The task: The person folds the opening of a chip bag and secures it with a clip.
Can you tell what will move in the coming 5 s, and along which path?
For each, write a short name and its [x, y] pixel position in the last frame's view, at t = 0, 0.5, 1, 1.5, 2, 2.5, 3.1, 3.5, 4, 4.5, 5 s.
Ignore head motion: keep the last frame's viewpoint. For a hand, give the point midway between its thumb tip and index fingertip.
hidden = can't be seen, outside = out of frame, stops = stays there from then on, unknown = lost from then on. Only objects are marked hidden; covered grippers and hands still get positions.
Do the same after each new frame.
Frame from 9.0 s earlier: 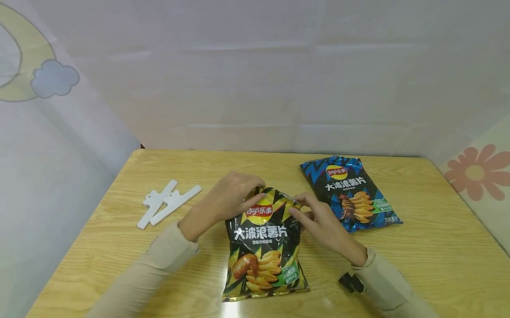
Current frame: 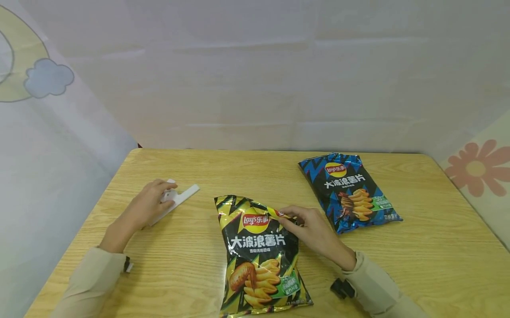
white bag clip: [173, 202] [173, 203] [173, 202] [174, 203] [175, 202] [177, 200] [180, 195] [184, 193] [191, 189] [198, 186] [206, 184]
left hand: [179, 195] [177, 196] [179, 197] [180, 195] [181, 193] [184, 191] [187, 188] [191, 185] [199, 182] [206, 180] [214, 180]

